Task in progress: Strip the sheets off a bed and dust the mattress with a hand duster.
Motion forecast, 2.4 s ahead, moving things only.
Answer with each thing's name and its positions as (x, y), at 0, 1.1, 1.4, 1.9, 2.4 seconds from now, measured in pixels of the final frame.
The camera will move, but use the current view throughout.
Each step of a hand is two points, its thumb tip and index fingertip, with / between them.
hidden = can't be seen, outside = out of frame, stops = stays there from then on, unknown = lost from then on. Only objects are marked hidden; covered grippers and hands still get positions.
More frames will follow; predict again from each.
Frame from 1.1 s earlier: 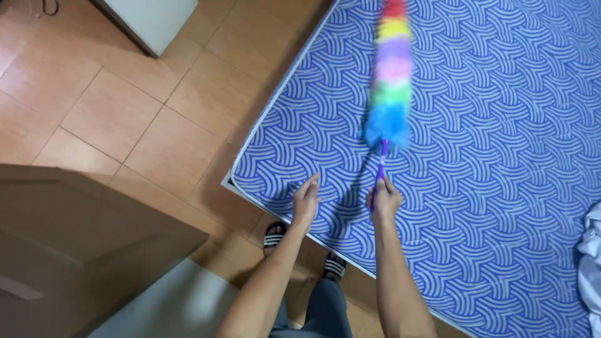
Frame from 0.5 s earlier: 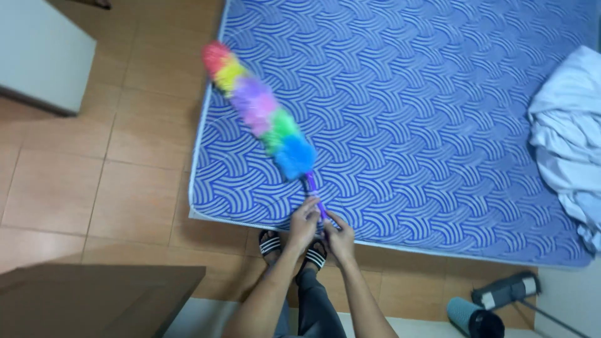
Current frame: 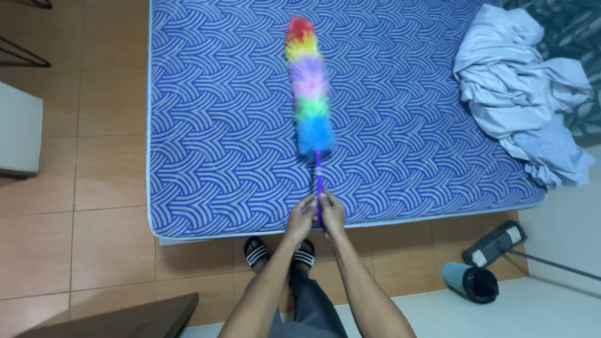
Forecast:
rainbow feather duster: (312, 105) (292, 90) (292, 90) (292, 90) hidden
left hand: (315, 203)/(317, 194) (463, 261)/(466, 250) (542, 282)/(540, 272) outside outside
right hand: (322, 193)/(321, 186) (488, 284)/(485, 272) (564, 311)/(558, 300) outside outside

